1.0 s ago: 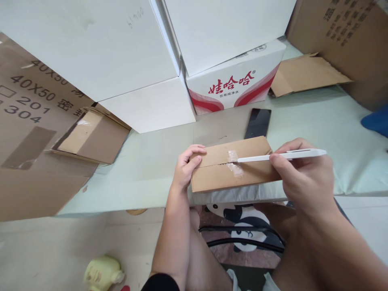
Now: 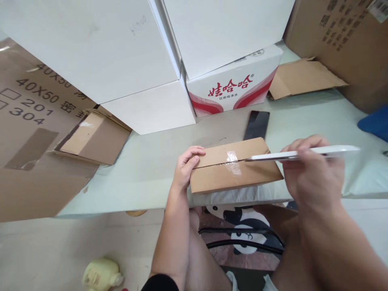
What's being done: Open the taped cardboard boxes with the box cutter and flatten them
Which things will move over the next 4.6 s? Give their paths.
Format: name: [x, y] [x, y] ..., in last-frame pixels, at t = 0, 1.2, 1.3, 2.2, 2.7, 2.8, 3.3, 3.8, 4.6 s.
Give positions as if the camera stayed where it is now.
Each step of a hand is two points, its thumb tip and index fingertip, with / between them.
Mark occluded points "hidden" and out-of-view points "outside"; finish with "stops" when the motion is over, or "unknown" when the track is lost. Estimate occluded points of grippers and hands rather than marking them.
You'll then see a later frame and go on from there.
left hand: [200, 156]/[204, 156] [203, 168]/[201, 153] [201, 161]/[199, 151] [189, 147]/[191, 152] [185, 147]/[188, 149] [185, 147]/[188, 149] [187, 146]/[190, 150] [189, 146]/[191, 149] [171, 150]/[182, 164]

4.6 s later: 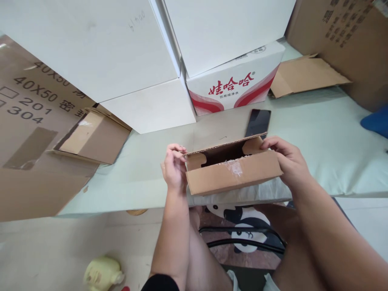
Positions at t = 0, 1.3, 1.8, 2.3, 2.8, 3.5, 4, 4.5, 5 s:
small taped cardboard box: [232, 166] [233, 165] [241, 171] [242, 177] [242, 176] [239, 169] [240, 169] [234, 166] [230, 164]
left hand: [171, 149]/[182, 163] [197, 161]/[203, 161] [195, 162]/[197, 162] [199, 165]/[200, 166] [197, 163]/[199, 164] [184, 159]/[185, 161] [183, 157]/[189, 159] [176, 158]/[184, 157] [166, 163]/[176, 163]
right hand: [265, 154]/[262, 151] [265, 153]/[262, 153] [271, 165]/[259, 170] [257, 181]/[248, 180] [259, 176]/[270, 194] [296, 148]/[283, 168] [297, 150]/[279, 168] [274, 145]/[270, 148] [255, 146]/[248, 148]

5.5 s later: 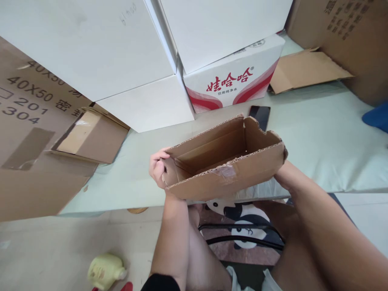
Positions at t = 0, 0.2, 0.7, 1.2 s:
small taped cardboard box: [224, 162] [224, 162] [220, 157] [219, 154]
left hand: [161, 157]/[169, 162] [161, 156]/[169, 161] [170, 152]/[172, 145] [162, 156]/[172, 134]

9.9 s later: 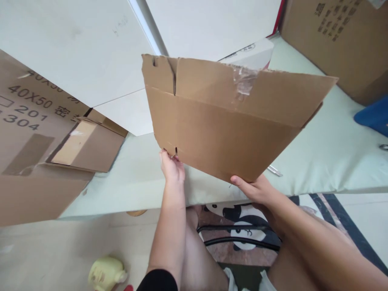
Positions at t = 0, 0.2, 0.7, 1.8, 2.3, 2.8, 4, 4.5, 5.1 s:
small taped cardboard box: [227, 120] [229, 117] [275, 85] [377, 48] [345, 62] [327, 55] [289, 53] [288, 58] [285, 64]
left hand: [168, 146]/[168, 151] [168, 149]/[164, 155] [194, 149]/[186, 153] [229, 151]/[222, 153] [304, 137]/[280, 134] [306, 114]/[294, 129] [285, 94]/[274, 104] unknown
right hand: [231, 176]/[224, 172] [232, 176]/[228, 178] [244, 165]/[243, 153] [293, 126]/[290, 121] [290, 125]/[282, 127] [284, 129]/[284, 118] [286, 129]/[285, 119] [288, 127]/[286, 119] [273, 134]/[269, 132]

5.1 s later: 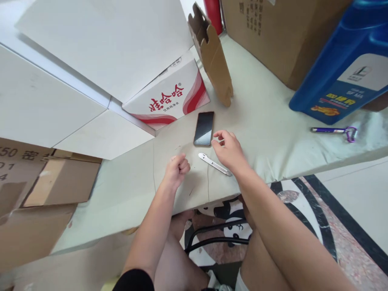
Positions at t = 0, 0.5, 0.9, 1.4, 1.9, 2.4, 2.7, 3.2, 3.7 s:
white box cutter: [215, 163] [209, 162] [201, 164] [158, 182] [94, 202] [45, 205] [44, 211] [65, 202] [93, 232]
open cardboard box with notched flaps: [61, 181] [61, 181] [61, 181] [61, 181] [61, 181] [61, 181] [73, 186] [86, 182] [125, 191]
left hand: [188, 152]/[175, 165] [161, 169]/[160, 182] [138, 174]/[141, 189] [101, 198]/[104, 211] [79, 221]/[83, 230] [76, 232]/[78, 240] [77, 229]/[80, 236] [56, 244]/[62, 253] [65, 221]/[76, 230]
right hand: [214, 142]/[213, 139] [207, 162]/[213, 160] [199, 168]/[207, 166] [155, 187]/[169, 177] [100, 201]/[106, 192] [63, 197]/[52, 199] [51, 202]/[34, 205] [74, 192]/[74, 196] [105, 214]/[106, 221]

